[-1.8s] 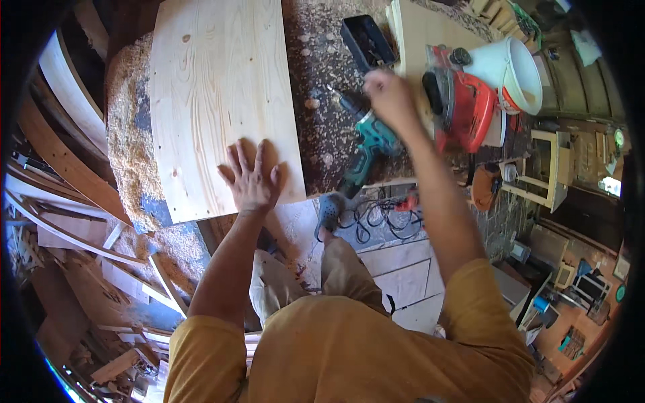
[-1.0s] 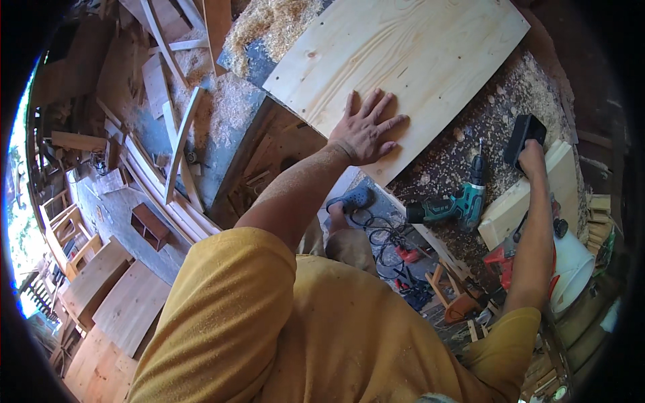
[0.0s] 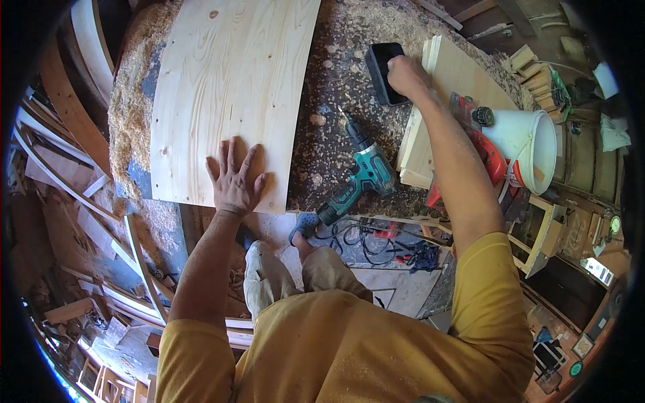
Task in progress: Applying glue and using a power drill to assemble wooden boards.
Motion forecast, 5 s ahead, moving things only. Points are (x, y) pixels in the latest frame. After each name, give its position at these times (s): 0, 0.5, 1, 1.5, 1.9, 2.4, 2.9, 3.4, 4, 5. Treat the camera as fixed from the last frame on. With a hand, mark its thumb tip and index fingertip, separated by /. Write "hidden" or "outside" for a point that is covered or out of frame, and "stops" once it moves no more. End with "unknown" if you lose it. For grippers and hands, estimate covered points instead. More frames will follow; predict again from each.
teal cordless drill: (367, 169) (367, 169) (367, 169) (367, 169) (367, 169) (367, 169) (367, 169) (361, 171) (287, 208) (281, 213)
small silver screw: hidden hidden hidden hidden (385, 69) hidden hidden hidden hidden (224, 168)
right hand: (394, 71)/(393, 68) (395, 77)/(390, 74) (396, 70)/(391, 62) (400, 82)/(398, 82) (390, 73)/(391, 75) (261, 147)/(268, 146) (375, 185)/(382, 181) (375, 181)/(378, 174) (308, 225)/(302, 189) (296, 231)/(290, 199)

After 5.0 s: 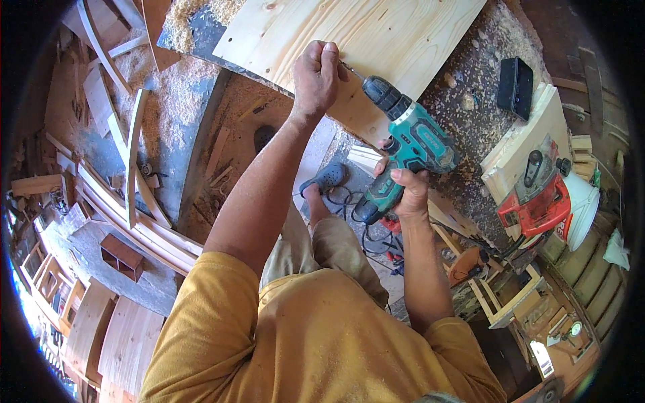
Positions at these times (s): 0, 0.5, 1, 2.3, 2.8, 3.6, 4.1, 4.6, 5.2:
teal cordless drill: (415, 141) (409, 145) (422, 136) (330, 78) (326, 79) (295, 66) (301, 59) (303, 68) (314, 69)
small silver screw: (341, 61) (342, 63) (351, 41) (266, 62) (264, 63) (257, 63) (263, 63) (264, 62) (269, 62)
left hand: (332, 44)/(337, 61) (334, 46)/(337, 58) (344, 51)/(336, 41) (386, 79)/(376, 69) (385, 82)/(379, 68) (381, 80)/(377, 66) (387, 86)/(382, 70) (384, 83)/(375, 73) (372, 106)/(374, 92)
right hand: (397, 173)/(394, 137) (384, 167)/(388, 133) (404, 156)/(411, 121) (358, 126)/(359, 105) (353, 126)/(356, 100) (336, 121)/(339, 96) (338, 115)/(347, 99) (341, 123)/(345, 108) (348, 122)/(355, 105)

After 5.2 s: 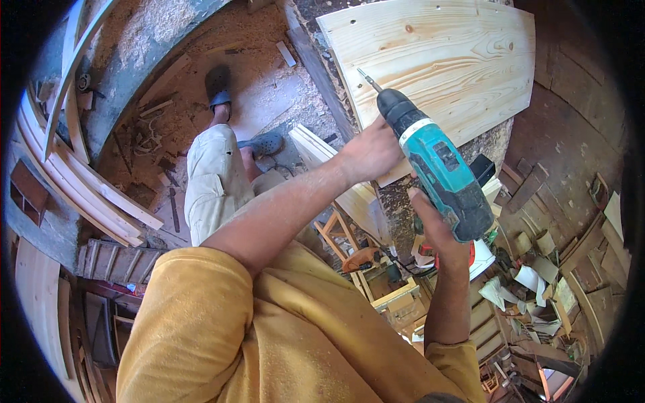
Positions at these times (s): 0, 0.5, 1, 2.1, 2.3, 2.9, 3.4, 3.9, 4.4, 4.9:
teal cordless drill: (439, 169) (442, 171) (444, 171) (461, 183) (467, 179) (460, 181) (452, 178) stops
small silver screw: (362, 73) (366, 76) (365, 73) (379, 80) (379, 77) (378, 78) (371, 78) stops
left hand: (399, 157)/(404, 144) (358, 88)/(333, 56) (358, 87)/(331, 55) (379, 107)/(347, 66) stops
right hand: (411, 194)/(420, 182) (416, 195)/(427, 179) (418, 194)/(430, 168) (428, 205)/(444, 177) (437, 202)/(453, 173) (430, 200)/(448, 169) (423, 194)/(439, 158) (425, 192)/(443, 158) stops

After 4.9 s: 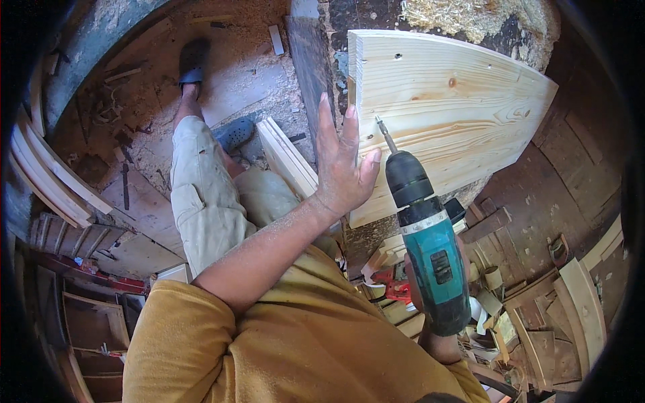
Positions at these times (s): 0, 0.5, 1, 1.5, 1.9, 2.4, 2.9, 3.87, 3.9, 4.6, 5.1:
teal cordless drill: (432, 254) (425, 258) (425, 268) (423, 264) (426, 254) (423, 256) (425, 248) (481, 281) (478, 279) (421, 187) (423, 197)
small silver screw: (378, 119) (376, 129) (374, 139) (372, 133) (375, 126) (374, 127) (369, 127) (369, 127) (369, 127) hidden hidden
right hand: (406, 258)/(430, 231) (412, 258)/(426, 227) (414, 266)/(424, 239) (414, 263)/(429, 228) (417, 258)/(438, 218) (416, 257)/(436, 224) (419, 256)/(436, 221) (441, 264)/(465, 233) (441, 265)/(464, 238) (390, 184)/(372, 189) (435, 228)/(435, 224)

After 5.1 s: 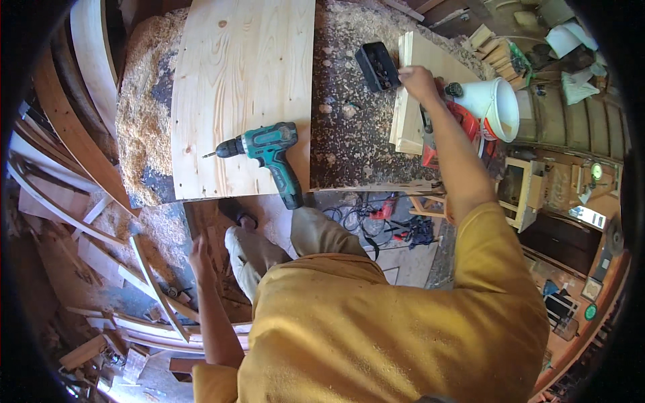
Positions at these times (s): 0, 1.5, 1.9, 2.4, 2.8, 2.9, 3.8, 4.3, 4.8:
teal cordless drill: (268, 146) (268, 146) (268, 146) (276, 140) (369, 228) (380, 238) (395, 227) (363, 202) (354, 198)
small silver screw: hidden hidden hidden (244, 265) (266, 224) (276, 205) (317, 195) (304, 166) (303, 165)
left hand: (205, 241)/(211, 249) (285, 248)/(278, 237) (285, 256)/(286, 252) (237, 277)/(240, 276) (263, 242)/(265, 236) (280, 228)/(282, 221) (314, 206)/(323, 203) (300, 177)/(310, 171) (294, 175)/(302, 169)
right hand: (397, 74)/(397, 72) (301, 199)/(295, 200) (295, 206)/(297, 198) (293, 165)/(294, 154) (371, 242)/(353, 205) (379, 252)/(365, 219) (391, 241)/(386, 235) (365, 217)/(361, 204) (362, 214)/(357, 199)

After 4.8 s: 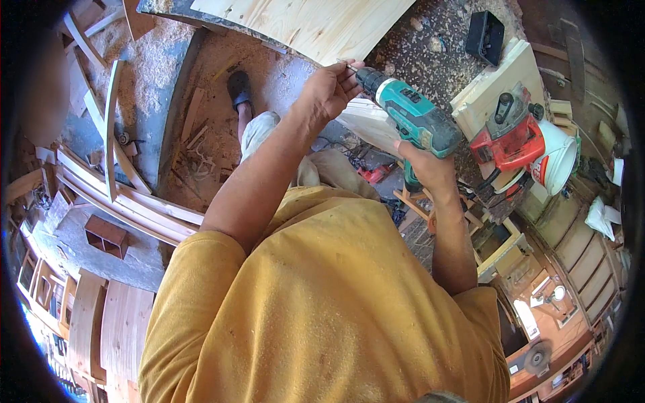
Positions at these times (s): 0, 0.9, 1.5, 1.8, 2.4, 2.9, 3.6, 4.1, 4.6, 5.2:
teal cordless drill: (413, 114) (412, 111) (412, 108) (415, 106) (416, 102) (416, 103) (434, 117) (442, 158) (432, 156) (414, 110)
left hand: (340, 61)/(354, 60) (345, 64)/(357, 64) (344, 63)/(356, 62) (345, 63)/(358, 63) (347, 62)/(358, 63) (346, 71)/(353, 73) (322, 68)/(350, 38) (316, 73)/(358, 60) (319, 72)/(366, 58) (317, 69)/(364, 49)
right hand: (399, 143)/(402, 125) (401, 144)/(402, 125) (402, 140)/(402, 123) (405, 139)/(405, 122) (407, 137)/(407, 117) (413, 135)/(410, 115) (422, 150)/(427, 133) (415, 181)/(418, 172) (405, 180)/(406, 170) (400, 122)/(388, 107)

